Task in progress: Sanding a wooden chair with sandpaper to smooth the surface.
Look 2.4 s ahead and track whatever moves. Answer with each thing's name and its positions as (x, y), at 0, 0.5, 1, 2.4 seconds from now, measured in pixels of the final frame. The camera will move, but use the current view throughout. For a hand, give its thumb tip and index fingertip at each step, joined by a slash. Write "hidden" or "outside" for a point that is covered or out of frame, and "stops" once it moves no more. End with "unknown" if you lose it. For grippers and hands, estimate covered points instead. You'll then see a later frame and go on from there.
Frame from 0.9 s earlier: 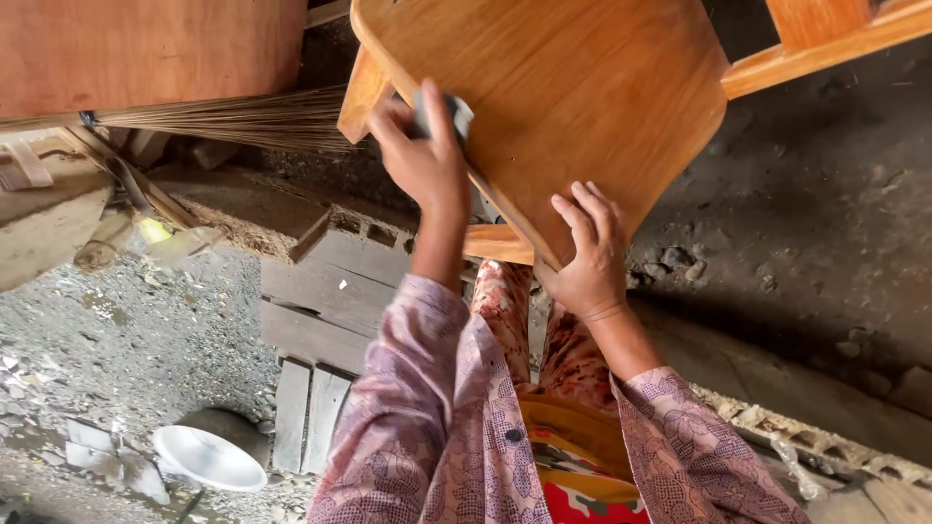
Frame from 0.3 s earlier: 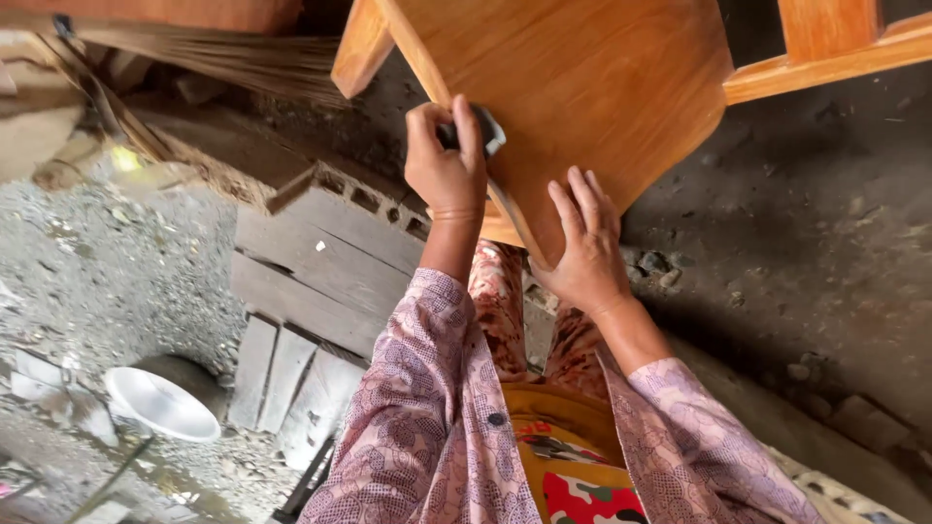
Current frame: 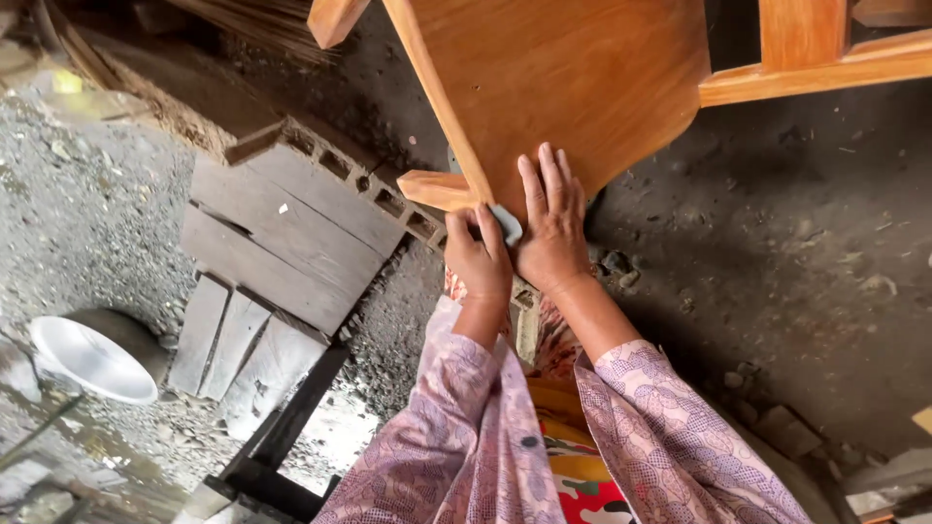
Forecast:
folded grey sandpaper: (502, 224) (486, 174) (586, 266) outside
left hand: (480, 203)/(476, 219) (461, 155)/(455, 172) (571, 255)/(572, 233) outside
right hand: (514, 227)/(523, 160) (553, 269)/(565, 216) (605, 275)/(599, 253) outside

